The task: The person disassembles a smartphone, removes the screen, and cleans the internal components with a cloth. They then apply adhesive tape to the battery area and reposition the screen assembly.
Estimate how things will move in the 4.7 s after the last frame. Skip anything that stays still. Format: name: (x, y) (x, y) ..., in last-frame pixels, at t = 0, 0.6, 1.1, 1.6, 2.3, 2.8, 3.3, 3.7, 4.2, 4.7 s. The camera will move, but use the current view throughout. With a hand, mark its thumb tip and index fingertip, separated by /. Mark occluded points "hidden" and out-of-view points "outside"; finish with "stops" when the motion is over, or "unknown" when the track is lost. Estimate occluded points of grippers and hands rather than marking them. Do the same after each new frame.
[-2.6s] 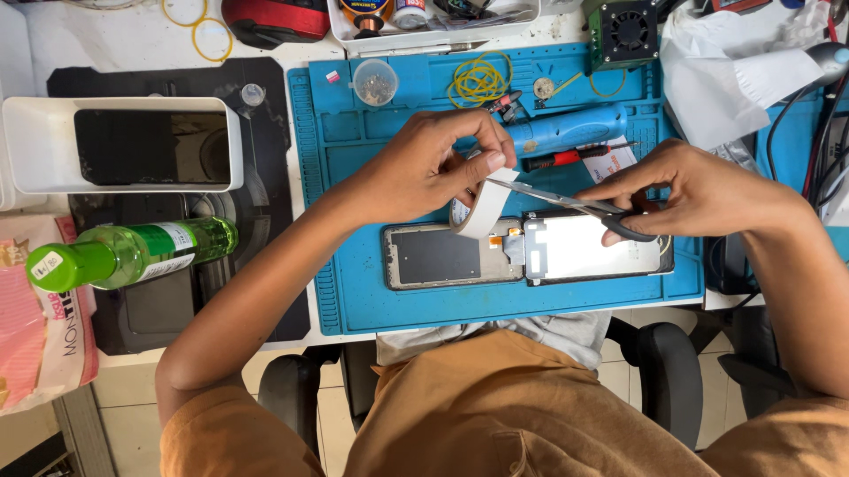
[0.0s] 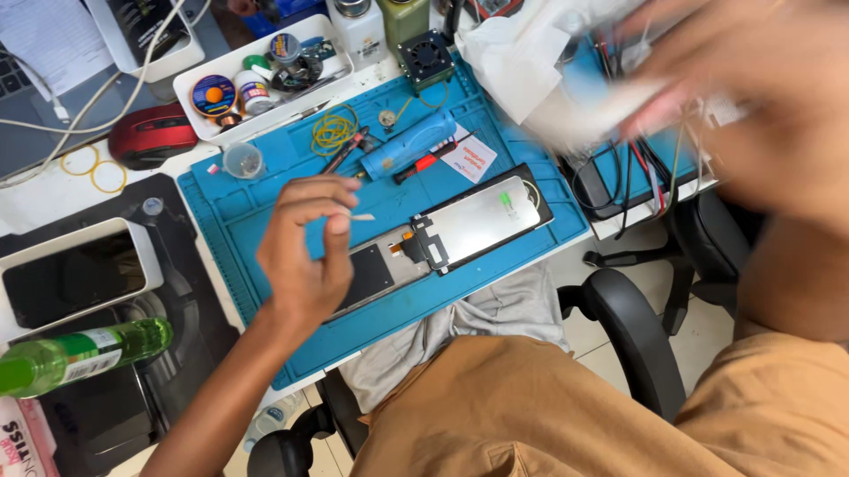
small white piece of tape: (361, 217) (346, 248) (368, 261) (372, 262) (375, 270) stops
left hand: (348, 204)/(340, 208) (335, 252)/(328, 251) (356, 265)/(349, 263) (358, 264)/(350, 263) (363, 273)/(357, 271) stops

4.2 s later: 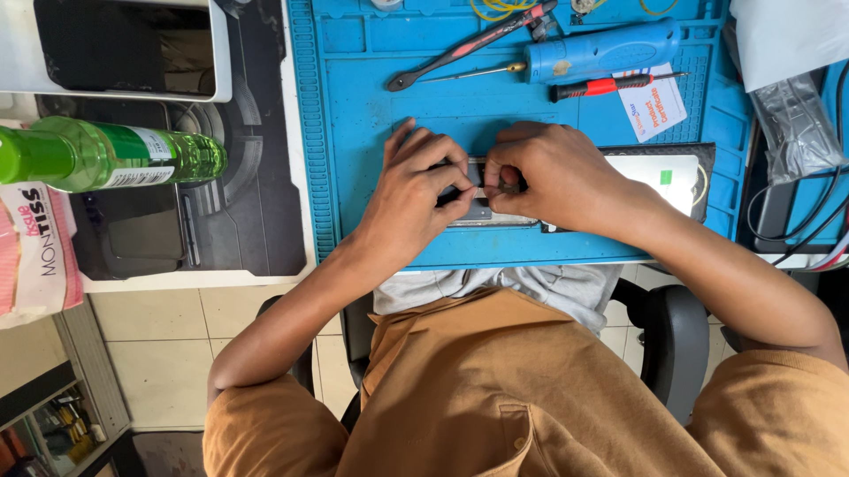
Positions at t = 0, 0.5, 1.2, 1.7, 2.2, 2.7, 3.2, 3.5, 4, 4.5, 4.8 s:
left hand: (466, 197)/(461, 194) (466, 199)/(462, 195) (454, 191)/(459, 179) (470, 233)/(464, 204) (476, 249)/(457, 195) (461, 262)/(458, 207) (478, 267)/(487, 207) (504, 279)/(522, 215) (463, 245)/(472, 196) (451, 278)/(464, 224) (442, 326)/(458, 230)
right hand: (498, 204)/(502, 192) (496, 205)/(501, 191) (514, 192)/(535, 171) (479, 257)/(494, 194) (485, 256)/(489, 214) (503, 268)/(513, 253) (515, 270)/(529, 254) (526, 263)/(543, 235) (516, 264)/(524, 231) (503, 264)/(509, 217) (502, 262)/(505, 218)

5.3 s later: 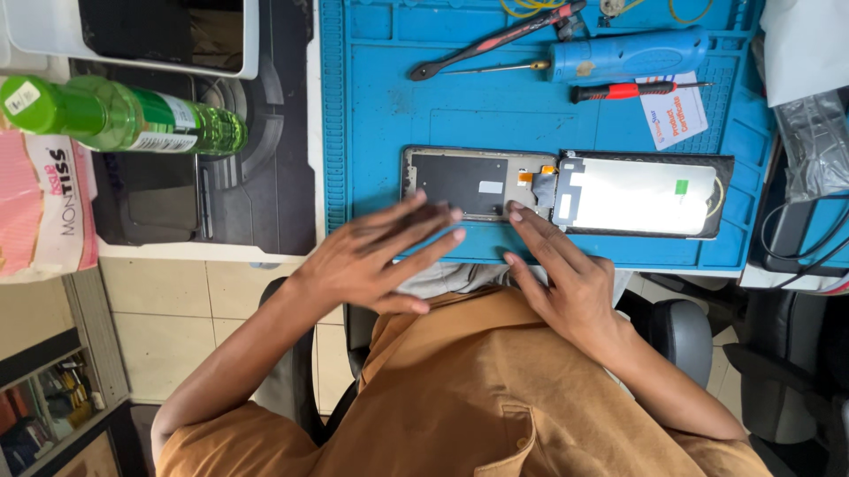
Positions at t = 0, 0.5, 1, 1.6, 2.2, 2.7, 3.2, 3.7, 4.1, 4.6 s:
left hand: (434, 303)/(451, 211) (444, 272)/(455, 192) (445, 263)/(446, 158) (468, 278)/(488, 172) (454, 258)/(456, 160) (474, 260)/(483, 173) (477, 252)/(486, 164) (477, 214)/(487, 131) (473, 130)/(494, 76) (474, 190)/(507, 124)
right hand: (510, 253)/(514, 211) (509, 253)/(514, 213) (504, 254)/(508, 216) (505, 255)/(508, 219) (505, 254)/(508, 221) (494, 258)/(500, 208) (491, 262)/(502, 208) (654, 339)/(671, 316) outside (644, 267)/(672, 225)

